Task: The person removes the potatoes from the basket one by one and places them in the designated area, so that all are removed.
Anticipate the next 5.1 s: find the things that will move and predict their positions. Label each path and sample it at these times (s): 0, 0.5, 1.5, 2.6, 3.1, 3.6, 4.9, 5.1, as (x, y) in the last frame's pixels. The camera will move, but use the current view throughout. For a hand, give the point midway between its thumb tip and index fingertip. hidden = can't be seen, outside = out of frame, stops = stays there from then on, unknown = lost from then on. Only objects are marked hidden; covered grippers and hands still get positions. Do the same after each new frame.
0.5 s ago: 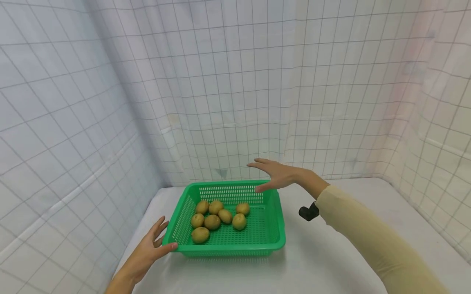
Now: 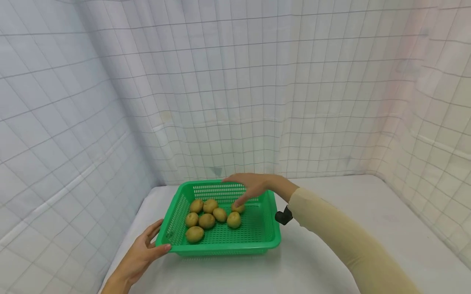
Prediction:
round yellow potato: (234, 220) (234, 220) (234, 221) (234, 208) (246, 196) (259, 188) (299, 193) (302, 196)
right hand: (220, 193) (217, 207) (222, 222) (224, 207) (235, 195) (249, 189) (290, 192) (293, 196)

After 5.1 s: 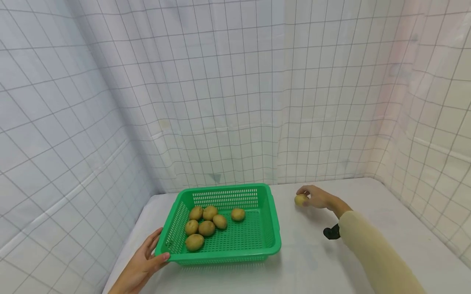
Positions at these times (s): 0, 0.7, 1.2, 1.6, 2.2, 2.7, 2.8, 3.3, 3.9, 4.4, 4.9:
right hand: (292, 200) (292, 203) (292, 200) (292, 196) (289, 190) (283, 185) (282, 185) (271, 185) (259, 187) (246, 191) (234, 196)

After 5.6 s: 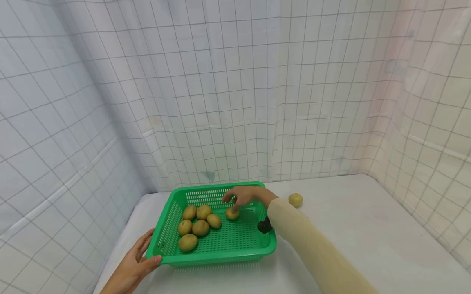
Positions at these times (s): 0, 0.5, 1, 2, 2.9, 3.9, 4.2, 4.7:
oval yellow potato: (233, 214) (233, 214) (233, 214) (234, 205) (248, 193) (263, 188) (272, 187) (286, 185)
right hand: (219, 206) (222, 212) (222, 216) (223, 208) (237, 197) (253, 191) (261, 189) (274, 187)

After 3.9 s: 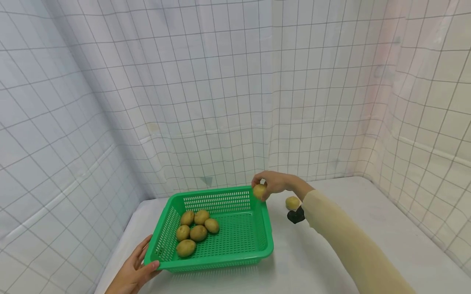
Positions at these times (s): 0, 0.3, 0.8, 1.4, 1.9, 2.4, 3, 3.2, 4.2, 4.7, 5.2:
oval yellow potato: (260, 191) (268, 190) (282, 187) (296, 188) (305, 193) (309, 199) (310, 203) stops
right hand: (250, 195) (257, 192) (271, 190) (284, 189) (293, 194) (297, 198) (298, 203) (299, 204) (301, 200) (300, 196) (293, 192)

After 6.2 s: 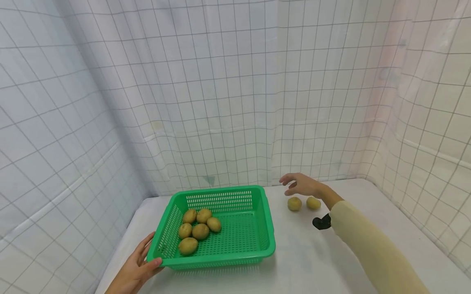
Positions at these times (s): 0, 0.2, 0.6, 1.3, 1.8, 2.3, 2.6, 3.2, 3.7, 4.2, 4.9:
right hand: (274, 188) (268, 187) (261, 188) (246, 189) (234, 194) (223, 198) (216, 201) (209, 210) (204, 218) (204, 223) (206, 224)

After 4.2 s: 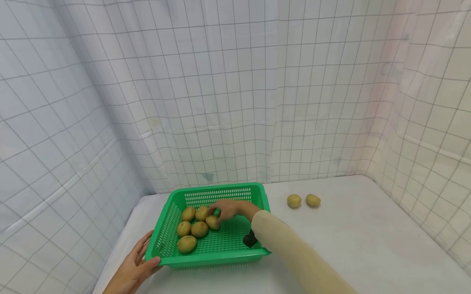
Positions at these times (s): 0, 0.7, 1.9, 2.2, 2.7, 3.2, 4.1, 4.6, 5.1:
oblong yellow potato: (213, 222) (215, 222) (223, 206) (230, 202) (241, 196) (250, 192) (269, 188) (284, 188) (293, 189)
right hand: (203, 221) (204, 222) (213, 206) (220, 201) (231, 196) (240, 192) (259, 187) (273, 187) (283, 188)

